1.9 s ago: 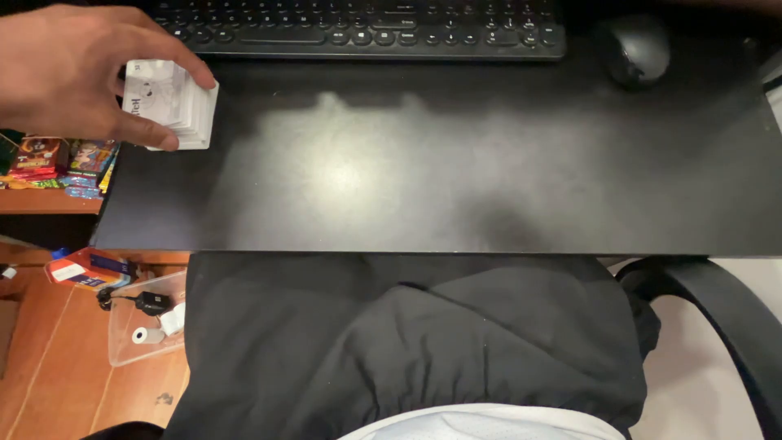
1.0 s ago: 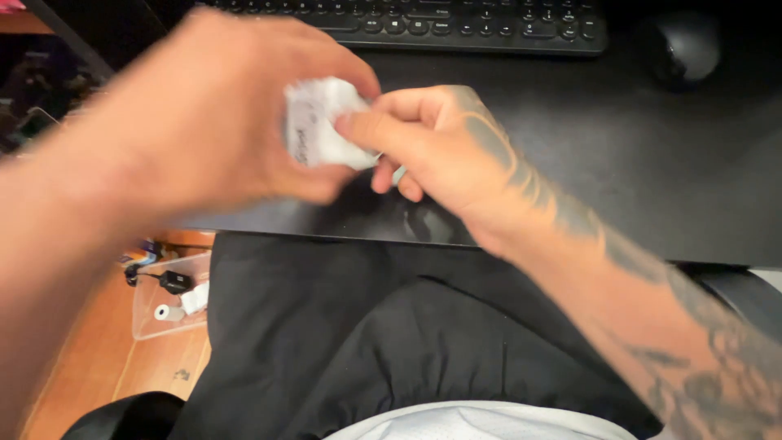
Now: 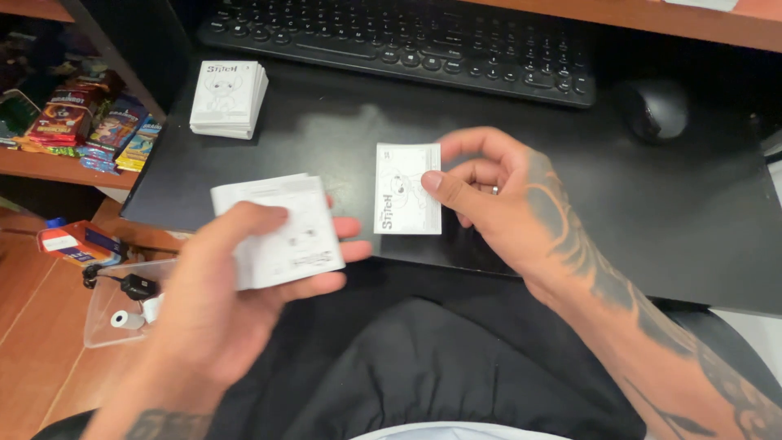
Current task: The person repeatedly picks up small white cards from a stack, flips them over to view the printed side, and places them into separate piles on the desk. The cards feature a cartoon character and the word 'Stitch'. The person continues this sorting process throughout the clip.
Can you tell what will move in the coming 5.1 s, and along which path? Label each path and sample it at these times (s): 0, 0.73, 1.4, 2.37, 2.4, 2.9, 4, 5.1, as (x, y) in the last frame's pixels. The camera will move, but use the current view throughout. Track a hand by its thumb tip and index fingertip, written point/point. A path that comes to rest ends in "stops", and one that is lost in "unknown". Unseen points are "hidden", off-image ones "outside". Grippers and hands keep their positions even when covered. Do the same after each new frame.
handful of white Stitch cards: (281, 230) (308, 217) (370, 232) (307, 240) (308, 242) (288, 240) (353, 177) (433, 209)
white Stitch card: (407, 189) (390, 180) (390, 180) (390, 180) (390, 180) hidden hidden hidden
white Stitch card: (293, 230) (442, 164) (569, 169) (562, 170) (562, 170) (562, 170) (562, 170) hidden
white Stitch card: hidden (330, 208) (398, 227) (358, 226) (365, 209) hidden (403, 198) hidden
white Stitch card: hidden hidden hidden hidden hidden (348, 218) (469, 207) (483, 222)
left hand: (292, 215)/(330, 202) (322, 201)/(353, 177) (400, 218)/(409, 200) (335, 227)/(337, 196) (333, 228)/(337, 197) (323, 221)/(327, 191) (397, 202)/(383, 178) (470, 199)/(465, 185)
right hand: (424, 176)/(429, 156) (453, 171)/(459, 103) (572, 166)/(592, 130) (377, 188)/(383, 185) (385, 183)/(391, 178) (363, 183)/(374, 189) (484, 211)/(490, 167) (565, 148)/(571, 142)

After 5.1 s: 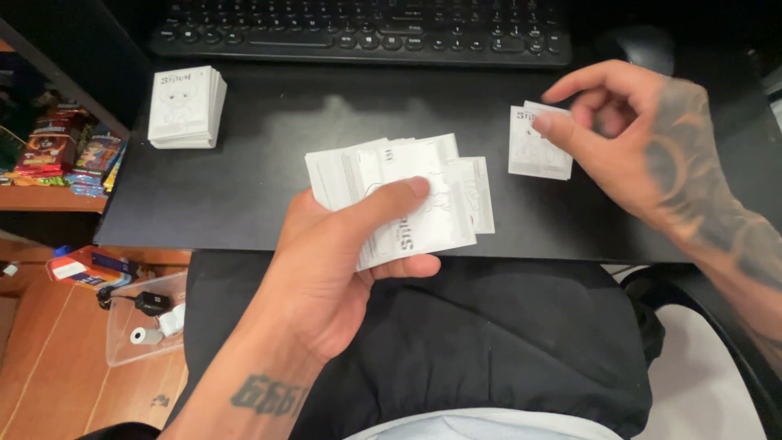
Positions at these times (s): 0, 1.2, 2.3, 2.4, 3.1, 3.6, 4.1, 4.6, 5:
handful of white Stitch cards: (391, 202) (335, 200) (276, 216) (271, 209) (270, 210) (241, 210) (262, 225) (252, 221) (268, 227)
white Stitch card: (549, 139) hidden (530, 131) stops
white Stitch card: (422, 196) hidden (336, 115) (336, 115) (336, 115) (336, 115) (336, 115) hidden hidden
white Stitch card: hidden (420, 141) (425, 99) (425, 95) (425, 95) (425, 95) hidden hidden hidden
white Stitch card: hidden (354, 190) (310, 206) (334, 195) (341, 204) (346, 210) (346, 210) (346, 210) hidden
white Stitch card: hidden hidden hidden hidden (307, 196) (403, 151) (430, 116) stops
white Stitch card: hidden hidden hidden hidden hidden (282, 196) (304, 213) (356, 117) hidden
white Stitch card: hidden hidden hidden hidden hidden hidden hidden (277, 211) (344, 172)
left hand: (423, 188)/(426, 171) (370, 172)/(384, 159) (297, 193)/(317, 171) (315, 187)/(328, 164) (296, 187)/(301, 166) (262, 201)/(271, 177) (282, 214)/(287, 191) (269, 199)/(302, 173) (304, 195)/(318, 170)
right hand: (534, 117)/(539, 110) (430, 123)/(439, 99) (358, 113)/(369, 132) (349, 150)/(375, 168) (350, 119)/(360, 171) (420, 137)/(446, 123) (344, 168)/(358, 171) (355, 98)/(355, 73) (357, 145)/(373, 152)

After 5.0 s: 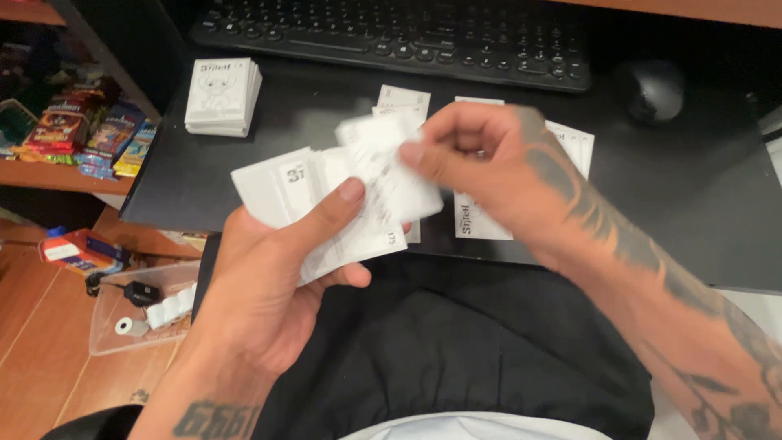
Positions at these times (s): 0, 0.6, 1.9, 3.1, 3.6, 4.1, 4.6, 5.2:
handful of white Stitch cards: (318, 214) (316, 199) (342, 190) (375, 220) (391, 217) (409, 222) (390, 207) (304, 204)
white Stitch card: hidden hidden (366, 185) (530, 148) (503, 202) hidden hidden hidden
white Stitch card: hidden hidden hidden (405, 213) (428, 213) (497, 195) (494, 201) (489, 208)
white Stitch card: hidden hidden hidden hidden hidden (429, 225) (447, 200) (396, 110)
left hand: (362, 186)/(365, 165) (350, 177)/(352, 156) (369, 171)/(387, 159) (404, 205)/(415, 181) (425, 203)/(426, 177) (442, 208)/(454, 187) (437, 201)/(424, 171) (326, 184)/(347, 167)
right hand: (407, 145)/(420, 152) (381, 133)/(397, 146) (431, 93)/(435, 75) (534, 192)/(545, 120) (515, 183)/(518, 134) (513, 171)/(516, 159) (452, 184)/(469, 197) (403, 106)/(401, 70)

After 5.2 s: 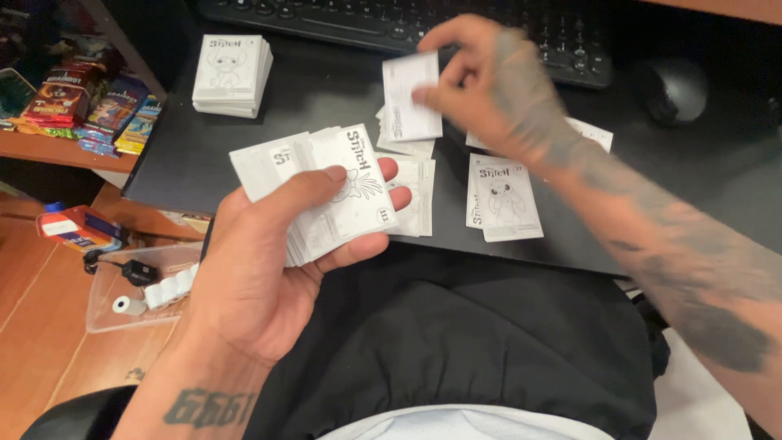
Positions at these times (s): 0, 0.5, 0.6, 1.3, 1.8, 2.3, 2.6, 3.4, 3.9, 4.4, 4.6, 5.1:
handful of white Stitch cards: (318, 192) (336, 192) (332, 197) (320, 207) (261, 204) (309, 204) (331, 213) (323, 211) (332, 219) (366, 226) (377, 224) (414, 223)
white Stitch card: (346, 183) (445, 109) (486, 83) (407, 107) (413, 101) stops
white Stitch card: hidden (353, 190) (353, 192) (347, 198) (395, 203) (408, 210) (408, 210) hidden hidden hidden hidden hidden
white Stitch card: hidden hidden hidden hidden (296, 192) (428, 114) (529, 105) (511, 110) (502, 112) stops
white Stitch card: hidden hidden hidden hidden hidden (333, 196) (355, 207) (423, 168) (420, 171) (416, 174) hidden hidden
white Stitch card: hidden hidden hidden hidden hidden hidden hidden (347, 206) (385, 207) (527, 137) (518, 168) hidden
white Stitch card: hidden hidden hidden hidden hidden hidden hidden hidden hidden (383, 219) (397, 220) (446, 221)
left hand: (342, 172)/(363, 155) (359, 173)/(382, 156) (353, 178)/(383, 160) (352, 183)/(351, 164) (283, 190)/(294, 169) (335, 180)/(359, 158) (356, 192)/(382, 171) (353, 196)/(360, 169) (373, 202)/(366, 175) (393, 206)/(411, 179) (411, 207)/(422, 180) (459, 207)/(447, 179)
right hand: (420, 94)/(420, 56) (464, 118)/(476, 56) (501, 98)/(498, 31) (411, 91)/(422, 61) (414, 193)/(419, 161) (448, 132)/(460, 54) (544, 104)/(576, 92) (431, 154)/(443, 125) (393, 169)/(403, 165) (537, 156)/(571, 150) (533, 167)/(539, 120) (483, 197)/(480, 182)

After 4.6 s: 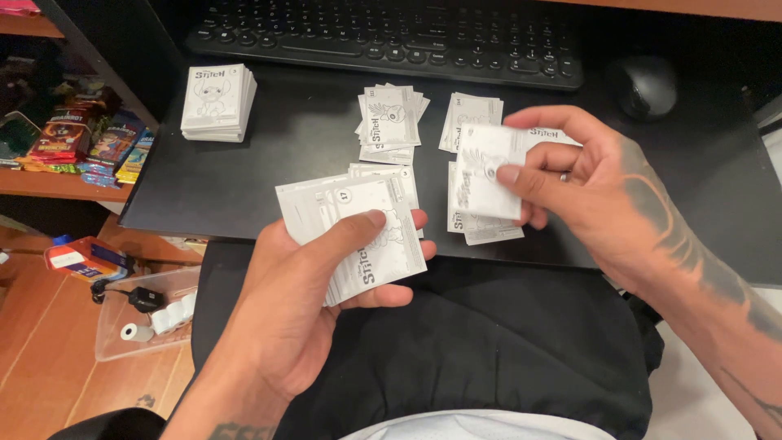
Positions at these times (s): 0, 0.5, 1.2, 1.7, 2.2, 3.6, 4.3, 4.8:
handful of white Stitch cards: (354, 235) (388, 231) (325, 234) (257, 230) (241, 256) (313, 229) (337, 241) (360, 195)
white Stitch card: (491, 172) hidden hidden (486, 199) hidden hidden hidden hidden
white Stitch card: (373, 230) (422, 228) (397, 248) (390, 311) (407, 238) hidden hidden hidden
white Stitch card: hidden hidden hidden (266, 229) (250, 256) (420, 150) (390, 109) (403, 109)
white Stitch card: hidden hidden hidden hidden hidden (335, 228) (359, 241) (467, 160)
left hand: (382, 217)/(397, 190) (427, 213)/(421, 188) (352, 219)/(354, 199) (263, 223)/(306, 215) (253, 242)/(295, 229) (341, 211)/(368, 191) (368, 220)/(387, 223) (420, 169)/(419, 171)
right hand: (503, 172)/(507, 126) (456, 202)/(456, 188) (393, 169)/(409, 186) (409, 293)/(437, 278) (404, 203)/(401, 190) (437, 151)/(448, 99) (398, 103)/(395, 74) (477, 187)/(474, 94)

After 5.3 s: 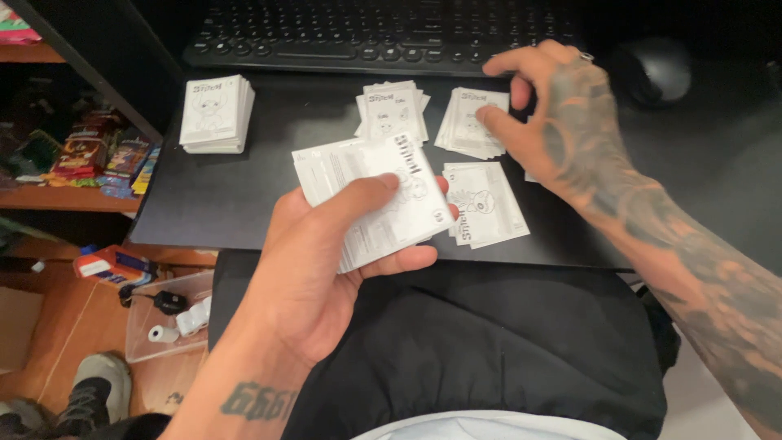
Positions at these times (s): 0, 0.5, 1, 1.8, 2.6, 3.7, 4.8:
handful of white Stitch cards: (370, 198) (346, 221) (354, 247) (399, 235) (359, 222) (286, 225) (322, 221)
white Stitch card: (391, 196) (545, 97) (521, 164) hidden (470, 208) hidden hidden
white Stitch card: hidden (359, 215) (369, 244) (449, 235) (482, 91) hidden hidden
white Stitch card: hidden hidden hidden hidden (384, 212) (353, 211) hidden
left hand: (397, 180)/(415, 162) (358, 193)/(392, 180) (365, 225)/(395, 213) (452, 245)/(449, 222) (379, 211)/(400, 179) (324, 209)/(329, 186) (356, 204)/(353, 180)
right hand: (482, 108)/(484, 81) (540, 115)/(548, 51) (530, 137)/(539, 128) (452, 204)/(446, 167) (493, 86)/(494, 37) (362, 165)/(377, 175) (390, 162)/(397, 176)

